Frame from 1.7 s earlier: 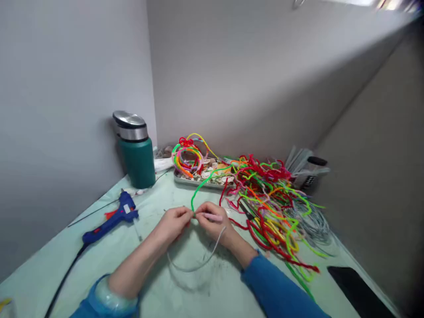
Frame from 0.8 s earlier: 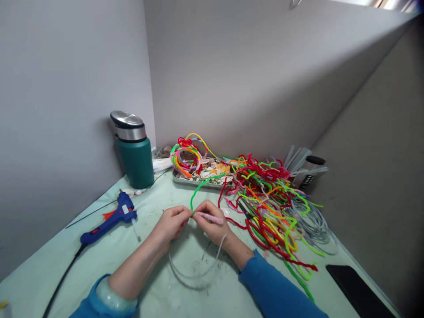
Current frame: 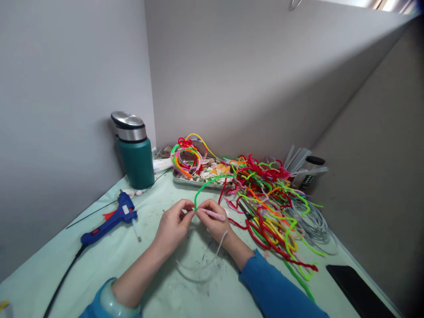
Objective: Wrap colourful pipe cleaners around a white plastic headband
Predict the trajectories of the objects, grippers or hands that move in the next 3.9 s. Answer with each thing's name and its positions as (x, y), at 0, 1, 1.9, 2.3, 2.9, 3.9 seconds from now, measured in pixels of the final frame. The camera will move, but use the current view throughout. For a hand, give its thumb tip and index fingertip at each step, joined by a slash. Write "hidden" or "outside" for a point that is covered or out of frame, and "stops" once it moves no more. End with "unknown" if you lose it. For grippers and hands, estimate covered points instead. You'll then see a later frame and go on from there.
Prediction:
white plastic headband: (199, 269) (200, 268) (197, 241) (198, 251) (200, 254) (200, 261)
green pipe cleaner: (209, 183) (213, 186) (238, 212) (229, 205) (220, 184) (193, 178)
left hand: (195, 212)/(196, 208) (193, 209)/(197, 210) (190, 204)/(188, 206) (188, 208)/(188, 210) (193, 212)/(190, 213) (194, 207)/(190, 217)
right hand: (197, 211)/(200, 212) (196, 212)/(198, 213) (200, 209)/(198, 209) (199, 210)/(193, 208) (200, 207)/(191, 206) (201, 204)/(199, 212)

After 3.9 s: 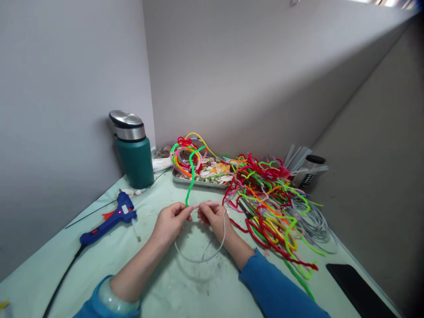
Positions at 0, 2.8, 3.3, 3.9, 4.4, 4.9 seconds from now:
white plastic headband: (200, 261) (207, 264) (209, 263) (207, 266) (212, 252) (217, 246)
green pipe cleaner: (193, 178) (186, 181) (184, 187) (183, 185) (193, 170) (195, 173)
right hand: (201, 203)/(198, 212) (205, 204)/(204, 209) (201, 206)/(198, 209) (201, 207)/(198, 210) (210, 197)/(204, 201) (211, 194)/(206, 201)

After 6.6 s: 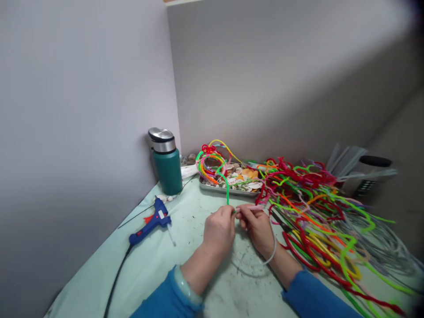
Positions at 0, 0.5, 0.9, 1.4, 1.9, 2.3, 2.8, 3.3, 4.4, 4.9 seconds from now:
white plastic headband: (255, 264) (254, 267) (254, 266) (251, 264) (255, 264) (256, 266) (255, 266) (255, 265) (243, 251) (237, 247)
green pipe cleaner: (226, 180) (232, 179) (233, 181) (233, 183) (240, 187) (233, 185) (239, 187) (239, 187) (255, 198) (253, 198)
left hand: (232, 214)/(234, 214) (232, 218)/(234, 217) (234, 217)/(234, 216) (233, 215)/(235, 215) (235, 215)/(236, 214) (236, 215)/(238, 210) (235, 213)/(237, 205) (236, 215)/(240, 211) (230, 204)/(231, 209) (235, 207)/(232, 213)
right hand: (241, 207)/(237, 210) (241, 208)/(237, 212) (242, 208)/(241, 216) (242, 208)/(238, 212) (246, 206)/(240, 210) (247, 207)/(240, 210) (248, 207)/(240, 209) (248, 208)/(241, 210) (238, 213)/(236, 221) (241, 212)/(235, 211)

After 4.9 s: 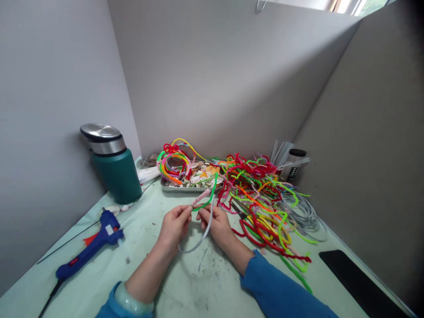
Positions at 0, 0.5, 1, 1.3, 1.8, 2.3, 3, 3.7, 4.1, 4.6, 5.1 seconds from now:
white plastic headband: (197, 246) (203, 244) (204, 254) (205, 256) (204, 256) (202, 258) (203, 259) (209, 252) (201, 246) (204, 253) (206, 264)
green pipe cleaner: (212, 194) (202, 181) (185, 188) (222, 193) (227, 196) (215, 189) (220, 191) (218, 185) (219, 189) (222, 189) (205, 180)
left hand: (194, 206)/(192, 213) (199, 212)/(199, 216) (194, 215)/(198, 208) (193, 214)/(196, 209) (142, 228)/(146, 218) (57, 290)/(69, 265) (84, 272)/(90, 255) (195, 211)/(195, 218) (195, 209)/(192, 219) (194, 210)/(194, 218) (194, 218)/(201, 214)

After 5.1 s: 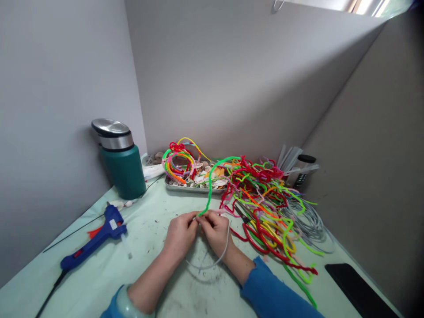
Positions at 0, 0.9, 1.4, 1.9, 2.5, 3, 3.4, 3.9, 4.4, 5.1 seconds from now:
white plastic headband: (208, 267) (208, 268) (207, 271) (209, 278) (210, 270) (213, 268) (213, 269) (213, 270) (208, 274) (207, 262)
green pipe cleaner: (210, 181) (200, 179) (180, 181) (181, 185) (179, 184) (181, 185) (183, 186) (186, 186) (192, 187) (242, 190)
left hand: (197, 219)/(204, 216) (201, 214)/(199, 224) (201, 210)/(196, 221) (199, 210)/(197, 222) (197, 207)/(195, 219) (196, 215)/(200, 212) (199, 214)/(203, 211) (201, 215)/(204, 215) (200, 212)/(202, 212) (202, 210)/(202, 211)
right hand: (200, 218)/(195, 218) (204, 210)/(202, 212) (205, 211)/(202, 213) (204, 213)/(201, 214) (204, 211)/(202, 211) (207, 209)/(204, 208) (207, 209)/(203, 209) (206, 210)/(202, 211) (202, 212)/(199, 222) (207, 210)/(203, 214)

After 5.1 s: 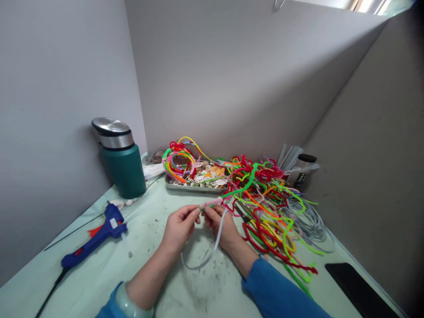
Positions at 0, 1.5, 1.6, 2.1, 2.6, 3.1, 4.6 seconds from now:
white plastic headband: (206, 261) (208, 259) (208, 259) (208, 259) (207, 253) (208, 264) (209, 270)
green pipe cleaner: (242, 189) (233, 211) (234, 211) (193, 178) (184, 182) (191, 180) (196, 179)
left hand: (201, 209)/(202, 210) (197, 216)/(198, 215) (197, 217)/(198, 216) (196, 215)/(198, 222) (197, 210)/(194, 222) (198, 212)/(195, 223) (196, 209)/(192, 213)
right hand: (206, 209)/(203, 213) (199, 216)/(196, 215) (199, 216)/(195, 215) (200, 215)/(195, 212) (200, 216)/(195, 211) (201, 212)/(201, 215) (202, 212)/(201, 213)

